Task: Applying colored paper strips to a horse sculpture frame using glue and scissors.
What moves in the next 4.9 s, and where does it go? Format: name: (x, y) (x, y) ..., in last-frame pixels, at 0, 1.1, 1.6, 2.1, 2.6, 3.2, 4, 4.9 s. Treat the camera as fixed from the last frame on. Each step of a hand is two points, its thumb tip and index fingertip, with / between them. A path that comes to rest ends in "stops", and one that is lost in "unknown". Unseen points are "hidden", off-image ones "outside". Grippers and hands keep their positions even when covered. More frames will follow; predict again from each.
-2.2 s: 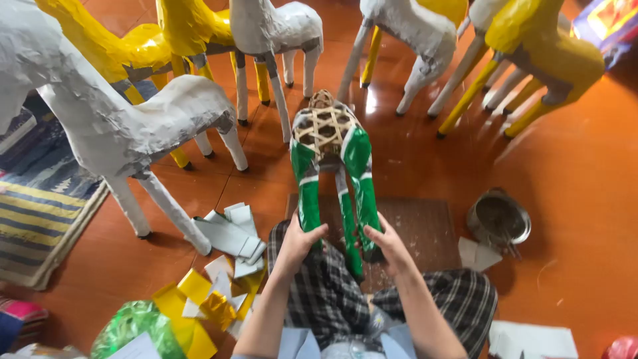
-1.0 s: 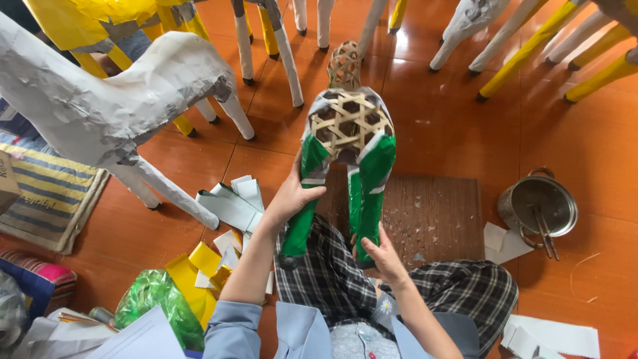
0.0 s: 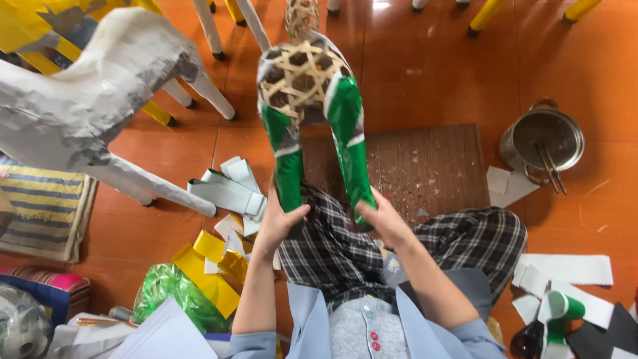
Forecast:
woven bamboo horse frame with green legs: (309, 115) (304, 109) (297, 106) stops
green paper strip with white back: (560, 309) (560, 309) (585, 311) (606, 296) (433, 261) (525, 238) (441, 267) (419, 254)
left hand: (318, 208)/(280, 168) (274, 196)/(291, 187) (381, 261)/(389, 253) (439, 284)/(456, 242) (381, 243)/(390, 234) (433, 236)/(438, 235) (437, 253)/(438, 250) (400, 242)/(402, 244)
right hand: (349, 207)/(355, 181) (391, 177)/(383, 157) (571, 311)/(583, 301) (487, 282)/(474, 257) (475, 274)/(474, 265) outside (445, 245)/(443, 239) (464, 220)/(475, 231)

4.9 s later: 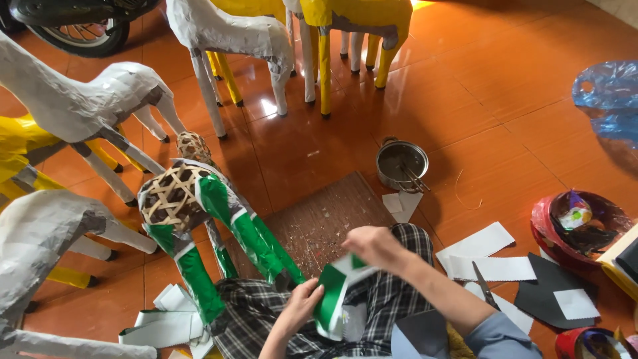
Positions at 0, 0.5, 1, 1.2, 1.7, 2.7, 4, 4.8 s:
green paper strip with white back: (334, 289) (352, 299) (328, 284) (329, 261) (327, 260) (319, 231) (309, 242) (310, 241)
green paper strip with white back: hidden (342, 288) (334, 264) (331, 254) (324, 232) (330, 220) stops
thin wooden glue stick: (410, 177) (410, 177) (410, 177) (410, 177) (410, 177) (411, 176) (317, 214) (310, 211)
left hand: (321, 289)/(326, 291) (323, 269)/(339, 276) (341, 302)/(343, 282) (337, 284)/(339, 272) (329, 299)/(339, 291) (329, 285)/(317, 268) (332, 281)/(325, 275) (331, 284)/(329, 278)
right hand: (344, 243)/(360, 249) outside outside (333, 308)/(326, 325) (334, 234)/(336, 223) (420, 192)/(420, 190) (338, 230)/(329, 221) (326, 226)/(322, 216)

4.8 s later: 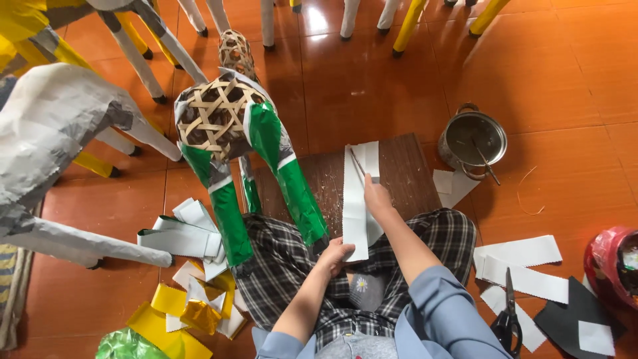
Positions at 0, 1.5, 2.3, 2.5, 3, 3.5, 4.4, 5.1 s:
green paper strip with white back: (355, 204) (370, 203) (390, 227) (402, 208) (271, 297) (283, 263) (255, 146) (249, 146)
thin wooden glue stick: (359, 167) hidden hidden hidden hidden (478, 172) stops
left hand: (358, 248)/(356, 239) (363, 199)/(372, 196) (383, 248)/(383, 217) (389, 255)/(390, 221) (193, 304)/(195, 274) (243, 274)/(243, 264) (192, 175)/(188, 180) (213, 165)/(214, 168)
right hand: (370, 187)/(368, 174) (412, 292)/(408, 273) (441, 210)/(418, 205) (428, 221)/(427, 214) (372, 320)/(373, 317) (309, 252)/(304, 242) (285, 104)/(291, 109) (268, 115)/(273, 123)

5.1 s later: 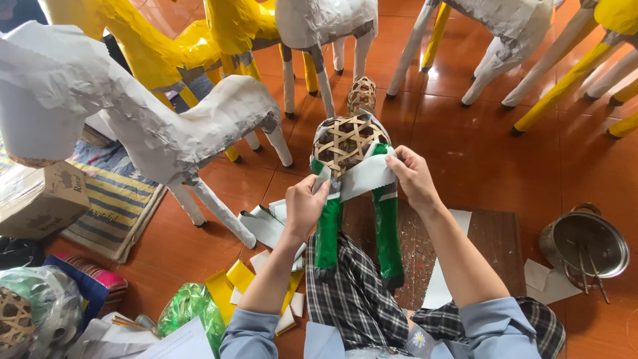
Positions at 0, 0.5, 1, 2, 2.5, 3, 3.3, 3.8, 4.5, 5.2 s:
woven bamboo horse frame with green legs: (352, 168) (352, 168) (352, 168) (352, 168) (360, 174) (368, 176) (369, 174) stops
green paper strip with white back: (362, 177) (361, 178) (362, 182) (337, 176) (327, 180) (336, 176) stops
left hand: (329, 184)/(328, 186) (349, 190)/(340, 179) (340, 174)/(341, 176) (344, 197)/(340, 175) (317, 174)/(320, 170) (323, 170)/(324, 165) (325, 160)/(327, 159) (324, 154)/(319, 151) (326, 158)/(335, 156) (327, 172)/(330, 156)
right hand: (386, 157)/(387, 165) (378, 159)/(380, 168) (385, 166)/(385, 173) (346, 148)/(350, 153) (354, 173)/(348, 168) (355, 183)/(358, 162) (355, 181)/(356, 162) (354, 181)/(355, 161) stops

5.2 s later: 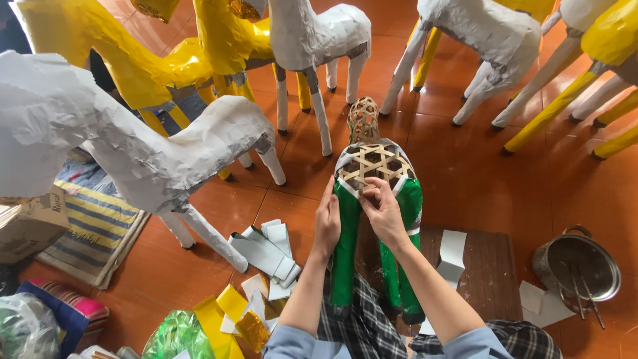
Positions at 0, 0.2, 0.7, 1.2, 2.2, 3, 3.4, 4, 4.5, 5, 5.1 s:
woven bamboo horse frame with green legs: (375, 194) (375, 194) (375, 197) (372, 201) (370, 195) (378, 181) stops
green paper strip with white back: (450, 267) (450, 267) (450, 267) (450, 267) (450, 267) (449, 271) (446, 269) (433, 276) (430, 272) stops
thin wooden glue stick: (576, 294) (576, 294) (576, 294) (576, 294) (576, 294) (576, 294) (576, 294) (576, 294) (567, 293) (534, 280) (536, 274)
left hand: (334, 195)/(336, 178) (335, 183)/(336, 171) (326, 172)/(321, 165) (353, 290)/(337, 258) (319, 271)/(314, 242) (407, 301)/(409, 298) (417, 297)/(409, 297) (416, 305)/(407, 296) (409, 306)/(405, 299) (406, 304)/(405, 293) (409, 303)/(407, 292)
right hand: (358, 199)/(364, 179) (358, 199)/(363, 179) (359, 201)/(365, 179) (378, 223)/(376, 204) (409, 306)/(386, 309) (425, 316)/(429, 305) (422, 303)/(429, 301) (520, 281)/(521, 283) (569, 299)/(569, 296) (540, 291)/(526, 283) (540, 291)/(525, 283)

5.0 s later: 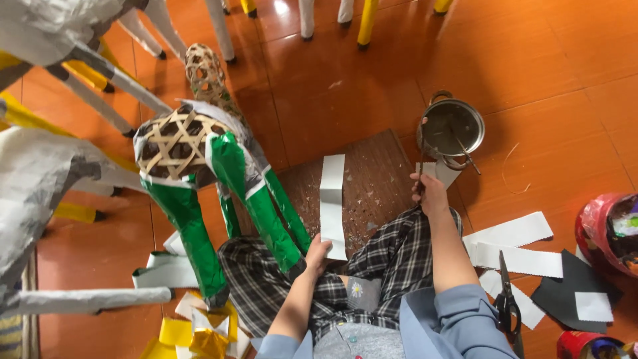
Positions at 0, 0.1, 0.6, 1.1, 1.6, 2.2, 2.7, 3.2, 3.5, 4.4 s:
green paper strip with white back: (332, 206) (332, 207) (332, 206) (332, 208) (331, 208) (339, 215) (341, 189) (342, 183) (345, 192) (270, 171)
thin wooden glue stick: (422, 165) (421, 159) (378, 164) (336, 168) (346, 186) (348, 228) (369, 230) (422, 180) (453, 151) (411, 198)
left hand: (332, 242)/(329, 232) (332, 241)/(330, 231) (334, 238)/(332, 231) (334, 248)/(330, 236) (335, 251)/(331, 237) (340, 244)/(336, 236) (340, 201)/(344, 198) (332, 189)/(341, 181) (342, 198)/(340, 191) (232, 182)/(247, 183)
right hand: (424, 175)/(413, 173) (425, 174)/(413, 174) (379, 206)/(374, 196) (358, 196)/(347, 178) (366, 215)/(355, 196) (376, 249)/(362, 235) (397, 266)/(388, 248) (411, 264)/(402, 245) (453, 181)/(451, 169) (280, 181)/(272, 169)

